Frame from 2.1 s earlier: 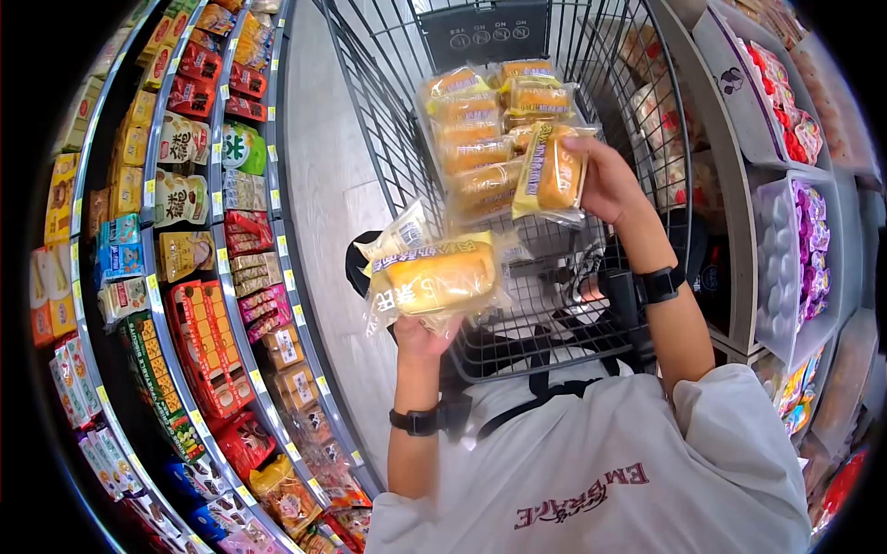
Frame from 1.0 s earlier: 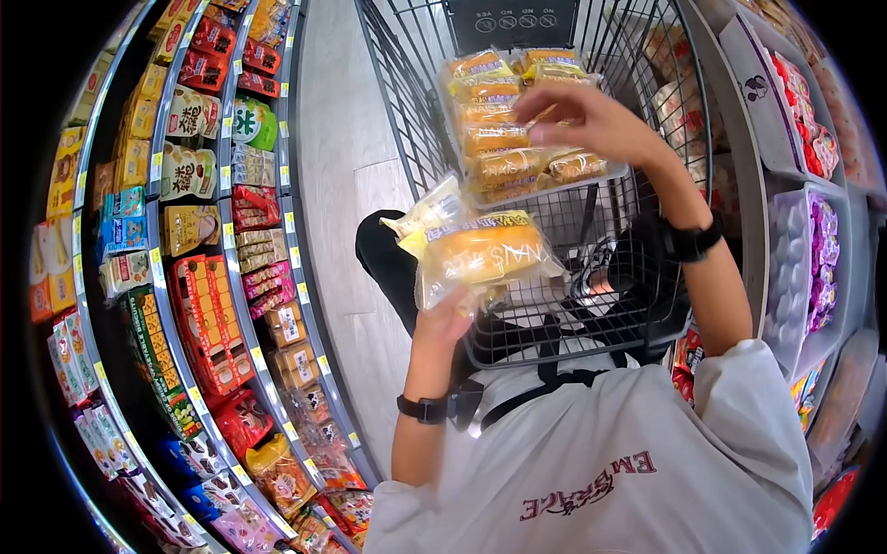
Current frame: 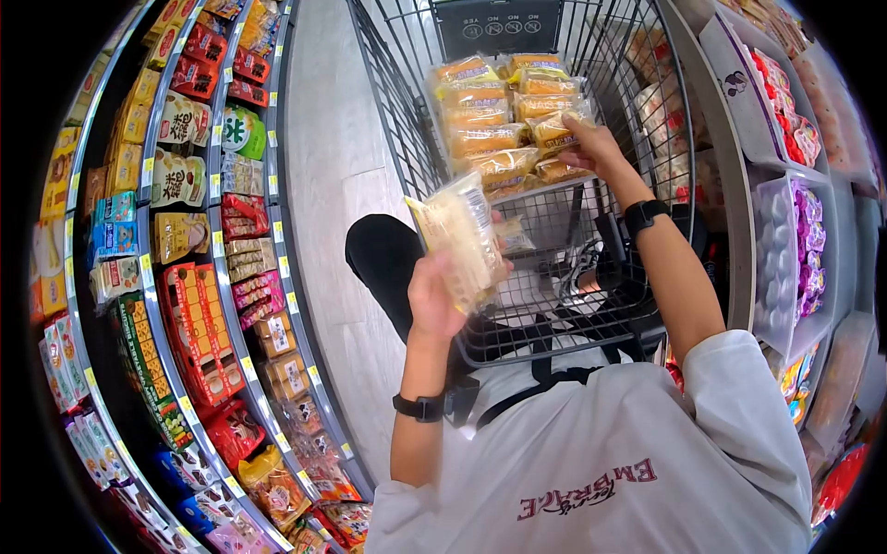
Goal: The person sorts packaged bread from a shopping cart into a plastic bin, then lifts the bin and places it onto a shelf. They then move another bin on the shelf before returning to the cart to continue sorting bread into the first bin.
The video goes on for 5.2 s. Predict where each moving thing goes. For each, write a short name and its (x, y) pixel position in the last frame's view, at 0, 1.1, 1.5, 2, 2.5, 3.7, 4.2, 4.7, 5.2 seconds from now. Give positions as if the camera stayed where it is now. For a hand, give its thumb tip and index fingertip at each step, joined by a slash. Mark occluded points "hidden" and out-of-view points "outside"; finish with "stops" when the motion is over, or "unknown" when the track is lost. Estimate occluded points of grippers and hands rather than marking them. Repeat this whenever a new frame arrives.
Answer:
yellow-wrapped bread packet: (462, 238) (578, 144) stops
yellow-wrapped bread packet: (511, 235) (511, 235) (511, 235) (491, 242) (553, 228) (473, 85) stops
yellow-wrapped bread packet: hidden hidden (489, 275) (502, 277) (523, 280) (456, 189) (562, 59) (552, 72) (552, 72)
left hand: (441, 248)/(470, 201) (504, 284)/(497, 253) (491, 315)/(499, 287) (495, 309)/(495, 302) (521, 305)/(511, 272) (466, 251)/(471, 217) (450, 209)/(460, 181) (430, 212)/(456, 198) (425, 214)/(458, 202)
right hand: (567, 108)/(568, 126) (596, 146)/(597, 132) (593, 137)/(610, 120) (499, 244)/(486, 231) (561, 216)/(540, 219) (473, 107)/(481, 107) (574, 62)/(566, 36) (503, 156)/(501, 144) (474, 257)/(460, 231)

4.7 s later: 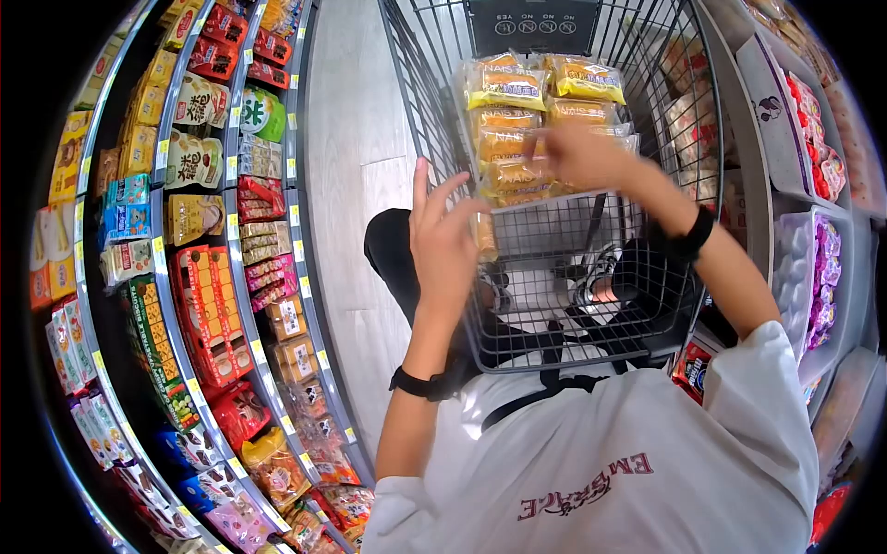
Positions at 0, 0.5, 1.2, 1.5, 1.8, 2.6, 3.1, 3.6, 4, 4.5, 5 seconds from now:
clear plastic bin of yellow-wrapped bread: (550, 136) (550, 136) (550, 136) (550, 136) (550, 136) (548, 139) (559, 149) (602, 160) (696, 232) (853, 305) (875, 342)
yellow-wrapped bread packet: (485, 235) (484, 232) (540, 216) (550, 176) (562, 105) hidden hidden hidden hidden hidden hidden
left hand: (454, 218)/(481, 207) (448, 220)/(483, 212) (550, 238)/(528, 195) (533, 192)/(508, 176) (503, 150)/(467, 144) (469, 108)/(484, 128) (492, 112)/(503, 132) (484, 82)/(482, 123) (456, 89)/(507, 157) unknown
right hand: (532, 165)/(530, 152) (493, 260)/(481, 232) (573, 190)/(564, 211) (584, 199)/(577, 164) (585, 108)/(588, 80) (621, 119)/(618, 134) (634, 141)/(627, 151) (706, 177)/(691, 184) (783, 258)/(769, 271) (856, 398)/(857, 385) (852, 412)/(847, 408)

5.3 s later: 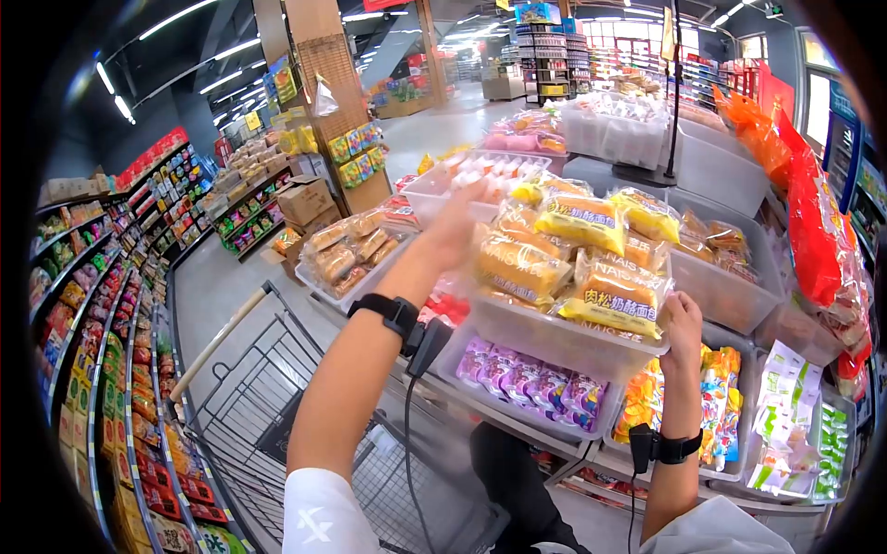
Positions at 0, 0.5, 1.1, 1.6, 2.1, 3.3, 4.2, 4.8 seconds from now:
clear plastic bin of yellow-wrapped bread: (575, 287) (574, 272) (567, 253) (579, 234) (588, 211) stops
clear plastic bin of cheese buns: (721, 260) (721, 260) (721, 260) (721, 260) (721, 260) (710, 283) (578, 413) (346, 498)
left hand: (484, 170)/(509, 195) (458, 256)/(449, 252) (597, 321)/(554, 273) (616, 278)/(568, 253) (611, 254)/(577, 231) outside (308, 510)/(306, 505) (222, 522)/(219, 511)
right hand: (667, 285)/(661, 301) (667, 267)/(658, 267) (669, 258)/(656, 262) (741, 287)/(723, 296) (762, 279)/(732, 281) (732, 323)/(746, 303) (651, 516)/(651, 526) (388, 525)/(372, 522)

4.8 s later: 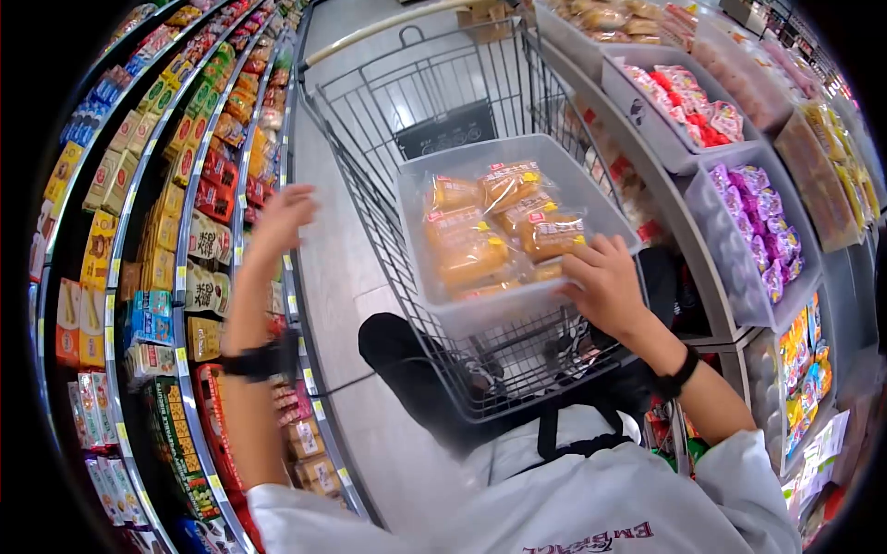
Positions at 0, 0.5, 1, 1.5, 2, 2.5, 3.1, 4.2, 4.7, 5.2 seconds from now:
clear plastic bin of cheese buns: (510, 229) (470, 233) (477, 237) stops
clear-wrapped cheese bun: (554, 234) (554, 234) (479, 222) (485, 211) (562, 312) (559, 314) (537, 340) (481, 349) (482, 345) (493, 350)
clear-wrapped cheese bun: (473, 259) (473, 259) (473, 259) (473, 259) (473, 259) (473, 259) (473, 259) (473, 259) (450, 260) (569, 259)
clear-wrapped cheese bun: (456, 226) (456, 226) (456, 226) (456, 226) (456, 226) (456, 226) (456, 226) (456, 226) (437, 239) (512, 261)
left hand: (314, 199)/(314, 187) (381, 232)/(342, 243) (394, 237)/(379, 227) (393, 228)/(367, 206) (521, 318)/(514, 298) (502, 320)/(505, 309) (498, 310)/(512, 307) (462, 318)/(477, 300) stops
right hand: (571, 284)/(566, 269) (508, 260)/(494, 249) (504, 238)/(497, 211) (504, 206)/(504, 192) (605, 275)/(553, 291) (577, 300)/(563, 300) (551, 363)/(551, 358) (464, 266)/(447, 234) (455, 270)/(436, 246) (562, 238)/(519, 232)

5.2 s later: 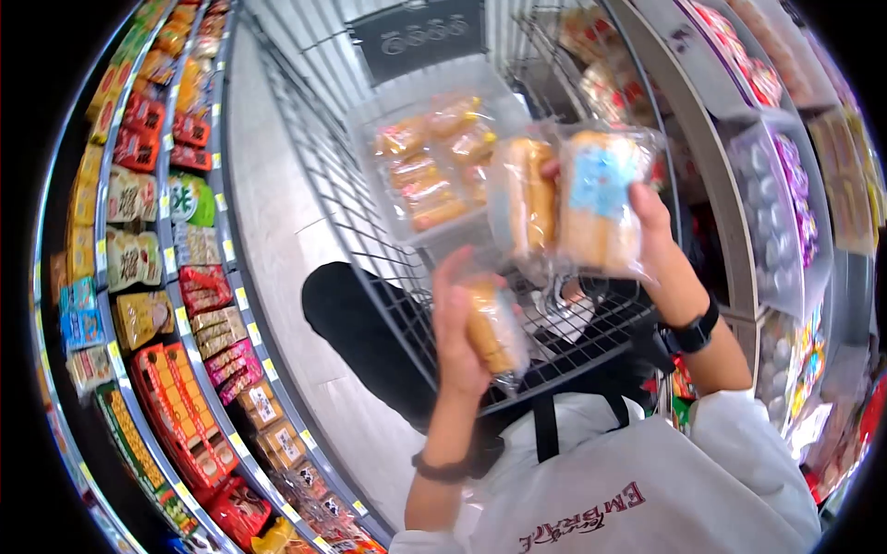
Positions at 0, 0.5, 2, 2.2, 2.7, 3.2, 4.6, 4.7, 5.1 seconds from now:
clear-wrapped cheese bun: (493, 327) (490, 273) (458, 265) (458, 265) (458, 265) (458, 265) hidden hidden hidden
clear-wrapped cheese bun: (606, 201) (623, 316) hidden (560, 223) stops
clear-wrapped cheese bun: (527, 197) (558, 324) (553, 278) (522, 282) (510, 285) (508, 279) (476, 258) stops
clear-wrapped cheese bun: hidden hidden hidden hidden hidden hidden (479, 128) (482, 130) (521, 151)
left hand: (452, 282)/(464, 246) (552, 316)/(535, 260) (558, 307)/(533, 258) (518, 284)/(500, 259) (510, 286)/(508, 261) (517, 295)/(497, 244) (465, 125)/(441, 79) (470, 115)/(444, 84) (470, 114)/(442, 91)
right hand: (639, 179)/(551, 155) (669, 323)/(605, 290) (594, 270)/(573, 256) (584, 302)/(572, 267) (575, 321)/(571, 296) (574, 192)/(563, 162) (474, 80)/(474, 80) (488, 78)/(483, 78) (514, 90)/(491, 83)

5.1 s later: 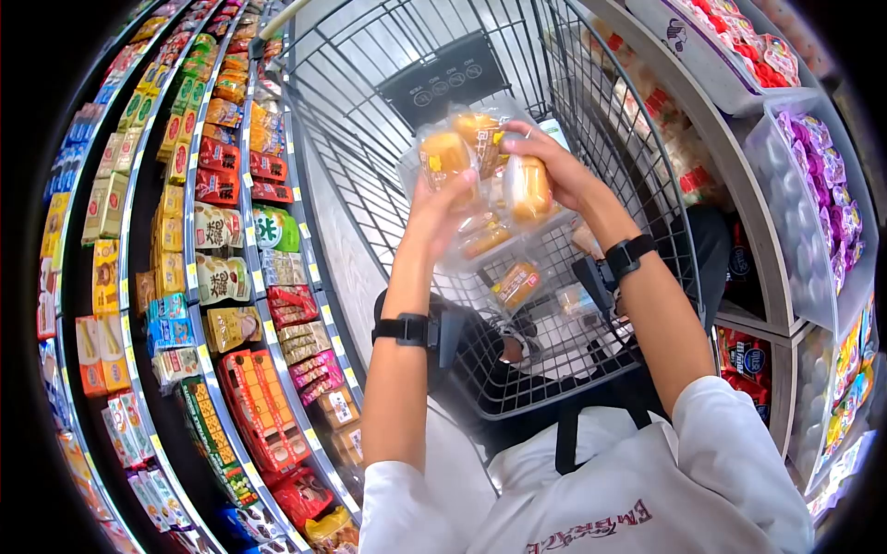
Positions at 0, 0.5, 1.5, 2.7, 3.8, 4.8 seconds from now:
pair of clear-wrapped cheese buns: (457, 152) (413, 315) (466, 335) (458, 293) hidden (520, 332)
clear-wrapped cheese bun: (528, 188) (543, 216) (579, 289) (554, 285) (559, 285) (587, 278)
clear-wrapped cheese bun: hidden (534, 212) (655, 361) (598, 361) (596, 363) (553, 280)
left hand: (472, 168)/(455, 146) (406, 368)/(419, 295) (431, 345)/(485, 306) (417, 327)/(465, 271) unknown
right hand: (507, 138)/(497, 129) (513, 210)/(523, 201) (661, 287)/(588, 291) (583, 346)/(554, 305) (583, 339)/(558, 309) (593, 288)/(588, 254)

